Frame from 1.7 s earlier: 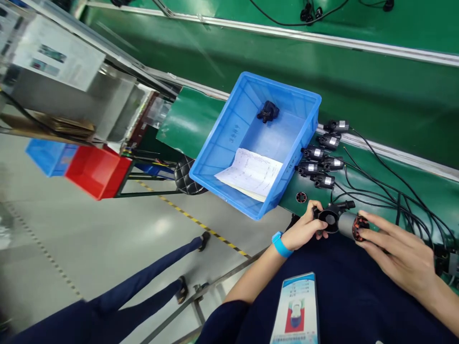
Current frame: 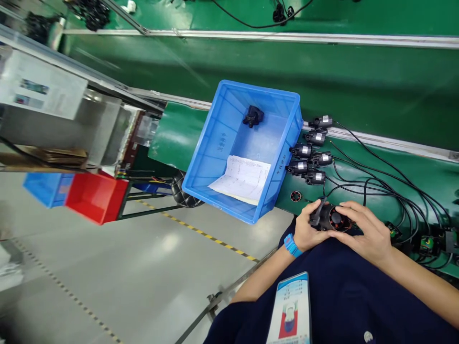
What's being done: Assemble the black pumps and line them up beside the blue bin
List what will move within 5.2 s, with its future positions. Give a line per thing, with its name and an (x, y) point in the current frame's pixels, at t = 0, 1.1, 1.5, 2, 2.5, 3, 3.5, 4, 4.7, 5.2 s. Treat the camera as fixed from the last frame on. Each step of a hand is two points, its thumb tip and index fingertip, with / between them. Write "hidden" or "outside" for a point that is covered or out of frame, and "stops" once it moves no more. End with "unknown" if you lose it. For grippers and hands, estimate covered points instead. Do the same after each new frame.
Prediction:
black pump housing: (327, 217) (294, 189) (291, 183) stops
black pump housing: (252, 117) (252, 117) (252, 117) (252, 117) (269, 143) (302, 195) (306, 202) (310, 212) (308, 206) (310, 200)
cylindrical motor stator: (296, 196) (296, 196) (296, 200) (305, 208) (338, 181) (360, 183) (321, 203) (320, 215) hidden hidden
left hand: (335, 235)/(319, 202) (283, 178)/(290, 183) (282, 189)/(287, 191) (262, 126)/(243, 109) unknown
right hand: (334, 230)/(339, 209) (306, 205)/(301, 195) (305, 208)/(298, 203) (317, 216)/(309, 212) (351, 197)/(347, 189) (373, 201)/(364, 190) (334, 218)/(326, 207) (324, 227)/(318, 210) (317, 203)/(315, 210) (403, 262)/(398, 262)

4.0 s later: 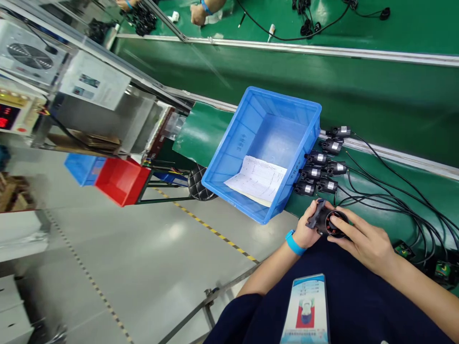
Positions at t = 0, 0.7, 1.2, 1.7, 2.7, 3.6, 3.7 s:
black pump housing: (324, 220) (318, 214) (322, 208) (325, 203) (321, 209) (316, 212) (316, 211)
left hand: (315, 201)/(330, 211) (325, 226)/(312, 204) (319, 212)/(311, 202) (319, 207)/(322, 196) (314, 212)/(318, 198) (311, 216)/(315, 201) (312, 215)/(314, 201)
right hand: (337, 236)/(334, 219) (328, 212)/(325, 218) (415, 286)/(410, 285) (361, 247)/(362, 250) (332, 240)/(329, 238) (367, 225)/(384, 218) (361, 236)/(371, 227)

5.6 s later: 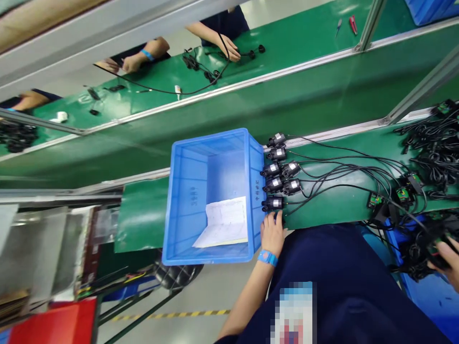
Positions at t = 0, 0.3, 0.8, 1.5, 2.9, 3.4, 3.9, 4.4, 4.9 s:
black pump with white label: (291, 186) (291, 186) (291, 186) (291, 186) (291, 186) (292, 186) (292, 186) (306, 193) (315, 191)
black case with green circuit board: hidden (415, 249) (369, 213) (349, 200) (346, 206) stops
left hand: (286, 225)/(282, 212) (317, 210)/(312, 201) (312, 192)/(313, 189) (335, 160)/(335, 164) (293, 191)/(288, 190) (300, 194)/(298, 190) (294, 187)/(295, 180) (309, 199)/(305, 185) (321, 195)/(313, 182)

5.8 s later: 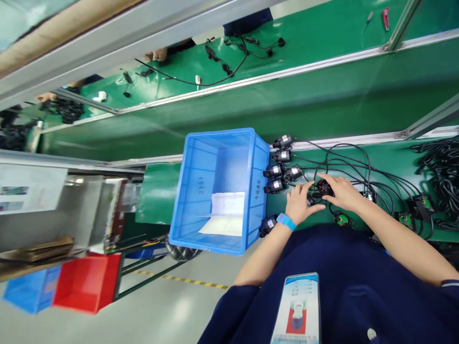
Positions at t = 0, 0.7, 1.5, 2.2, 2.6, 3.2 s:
black pump housing: (268, 225) (275, 221) (298, 215) (289, 223) hidden hidden
black pump with white label: (321, 189) (320, 210) (294, 193) stops
black case with green circuit board: hidden hidden hidden (388, 232) (327, 231) (343, 225)
left hand: (323, 207)/(314, 185) (276, 230)/(272, 216) (297, 222)/(293, 210) (293, 232)/(285, 217) (285, 228)/(278, 210) (286, 230)/(280, 207)
right hand: (325, 195)/(320, 176) (324, 220)/(321, 198) (333, 209)/(335, 202) (378, 227)/(383, 225) (327, 241)/(326, 242) (339, 231)/(344, 225)

